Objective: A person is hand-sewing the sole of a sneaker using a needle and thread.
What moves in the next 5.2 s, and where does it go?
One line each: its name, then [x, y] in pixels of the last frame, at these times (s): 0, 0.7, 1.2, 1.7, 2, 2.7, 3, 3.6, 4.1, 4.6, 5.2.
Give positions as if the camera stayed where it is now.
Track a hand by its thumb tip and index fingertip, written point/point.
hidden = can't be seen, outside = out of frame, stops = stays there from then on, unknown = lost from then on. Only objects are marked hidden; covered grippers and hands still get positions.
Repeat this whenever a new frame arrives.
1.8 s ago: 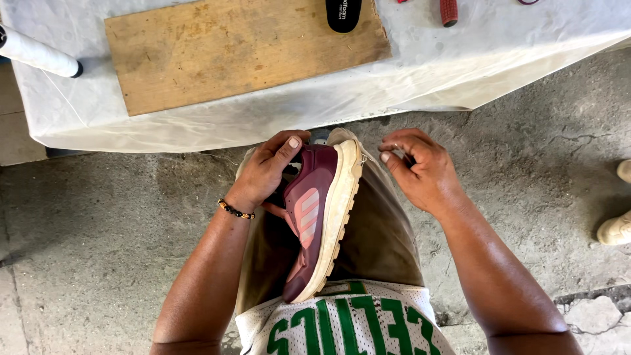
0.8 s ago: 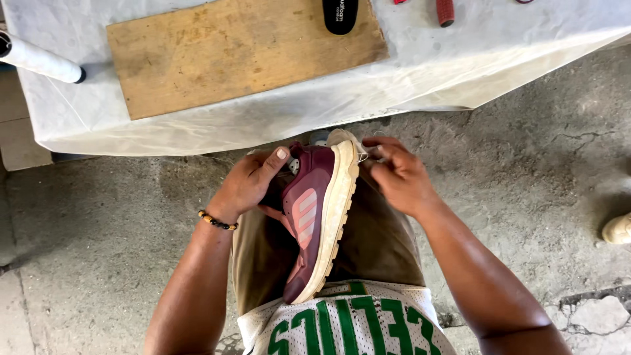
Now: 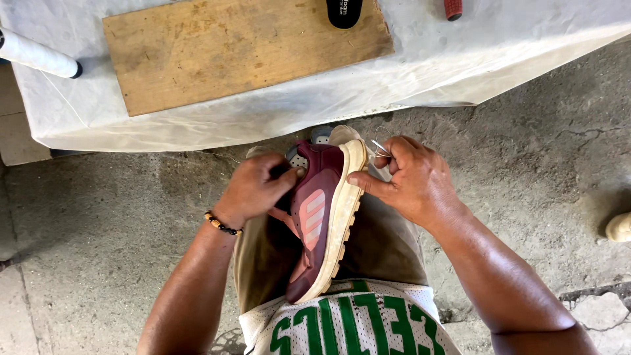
maroon and pink sneaker: [324, 217] [322, 219] [326, 217] [329, 210] [328, 214] [342, 214] [337, 214] [338, 210] [341, 213] stops
sewing awl with dark handle: [386, 154] [382, 162] [403, 151] [407, 182] [410, 184] [426, 171] [418, 175] [419, 188] [423, 189] [422, 184] [413, 179]
white sewing thread: [375, 151] [284, 172] [375, 152] [367, 177] [367, 183] [376, 137] stops
left hand: [298, 170]/[294, 174] [270, 172]/[262, 186] [319, 164]/[310, 176] [310, 184]/[313, 188] [312, 186]/[319, 187] [355, 173]/[346, 172] [345, 177]/[342, 170] [337, 181]/[341, 166] [346, 186]/[349, 171] [360, 189]/[349, 182] [362, 188]/[350, 185]
right hand: [352, 176]/[382, 167] [353, 180]/[375, 168] [388, 157]/[388, 140] [359, 198]/[366, 139] [366, 196]/[374, 140] [412, 159]/[411, 141] [412, 180]/[399, 187] [422, 200]/[406, 178] [440, 205]/[417, 179] [444, 198]/[420, 179] [422, 185]/[401, 174]

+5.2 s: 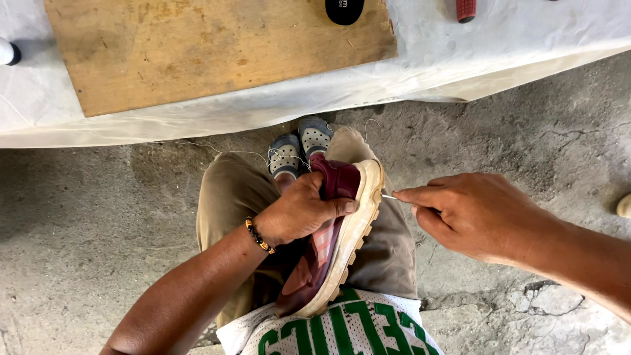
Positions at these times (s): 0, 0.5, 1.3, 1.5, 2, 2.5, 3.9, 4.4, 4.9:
maroon and pink sneaker: [333, 235] [327, 229] [350, 235] [354, 236] [357, 235] [353, 237] [352, 246] [348, 239] [335, 232]
sewing awl with dark handle: [410, 202] [397, 194] [413, 175] [419, 176] [418, 176] [418, 176] [430, 189] [412, 196] [406, 184]
white sewing thread: [366, 133] [366, 133] [314, 176] [302, 185] [301, 173] [299, 159] hidden [391, 163] [393, 157]
left hand: [355, 207]/[342, 202] [349, 199]/[342, 190] [312, 175]/[314, 161] [305, 200]/[311, 190] [321, 194]/[323, 181] [257, 178]/[256, 182] [342, 201]/[355, 180] [342, 200]/[349, 186] [324, 183]/[322, 189]
right hand: [420, 210]/[397, 195] [394, 197]/[384, 191] [409, 181]/[402, 165] [415, 181]/[407, 166] [417, 180]/[411, 169] [413, 182]/[407, 168] [391, 198]/[437, 204] [412, 176]/[414, 195] [370, 194]/[394, 191]

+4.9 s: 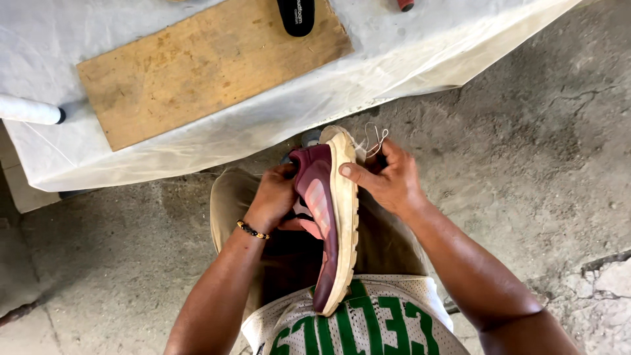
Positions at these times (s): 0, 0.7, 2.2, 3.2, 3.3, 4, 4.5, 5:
sewing awl with dark handle: [380, 158] [370, 151] [392, 152] [509, 108] [509, 131] [425, 146] [514, 117] [566, 124]
white sewing thread: [373, 141] [358, 148] [366, 147] [415, 108] [416, 102] [384, 117] [438, 184] [462, 110]
left hand: [311, 174]/[311, 181] [281, 161]/[269, 134] [307, 171]/[303, 135] [371, 142]/[370, 134] [377, 127]/[374, 129] [333, 90]/[318, 59] [405, 116]/[410, 120] [385, 143]/[381, 139]
right hand: [348, 173]/[372, 167] [355, 165]/[363, 168] [389, 151]/[382, 146] [521, 103]/[470, 99] [486, 132]/[454, 119] [413, 115]/[404, 109] [528, 69]/[527, 67] [552, 100]/[552, 95]

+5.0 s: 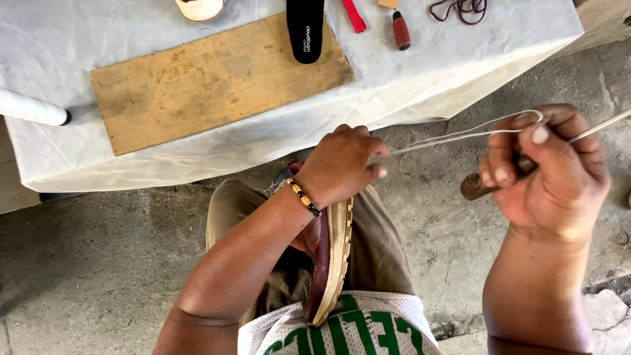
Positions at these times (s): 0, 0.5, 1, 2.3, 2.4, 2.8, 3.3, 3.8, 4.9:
maroon and pink sneaker: [330, 237] [330, 237] [322, 229] [323, 223] [324, 224] [326, 225] [325, 230] [331, 231] [336, 228]
sewing awl with dark handle: [542, 153] [436, 165] [374, 167] [369, 166] [368, 167] [386, 160] [384, 169] [397, 192] [393, 178]
white sewing thread: [454, 137] [397, 157] [355, 163] [354, 158] [285, 177] [374, 151] [371, 156] [368, 161] [368, 161]
left hand: [383, 163]/[379, 159] [370, 145]/[376, 103] [302, 146]/[315, 150] [272, 183]/[261, 197] [266, 182]/[254, 197] [250, 178]/[243, 184] [331, 184]/[330, 183] [336, 191]/[334, 182] [344, 187]/[346, 183]
right hand: [531, 132]/[531, 128] [420, 165]/[423, 162] [364, 162]/[357, 149] [342, 174]/[363, 173] [341, 176]/[363, 174] [359, 163]/[373, 157] [384, 174]/[373, 164] [400, 199]/[386, 182] [407, 188]/[386, 176]

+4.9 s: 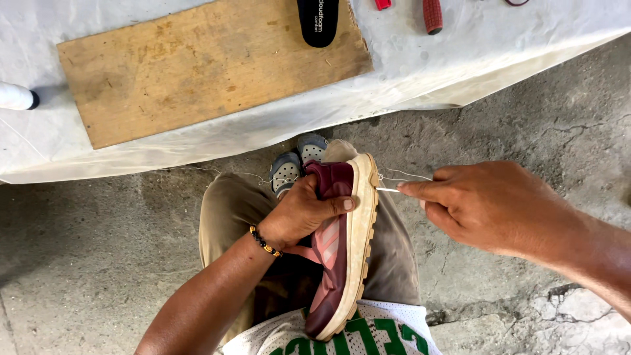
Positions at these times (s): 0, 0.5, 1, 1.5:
sewing awl with dark handle: [410, 193] [391, 187] [409, 185] [416, 182]
white sewing thread: [399, 175] [399, 175] [399, 175] [242, 185]
left hand: [355, 201]/[356, 193] [355, 197]/[356, 192] [307, 171]/[305, 189] [316, 194]/[320, 157]
right hand: [427, 207]/[402, 189] [399, 194]/[380, 182] [403, 194]/[393, 178] [410, 193]/[399, 176]

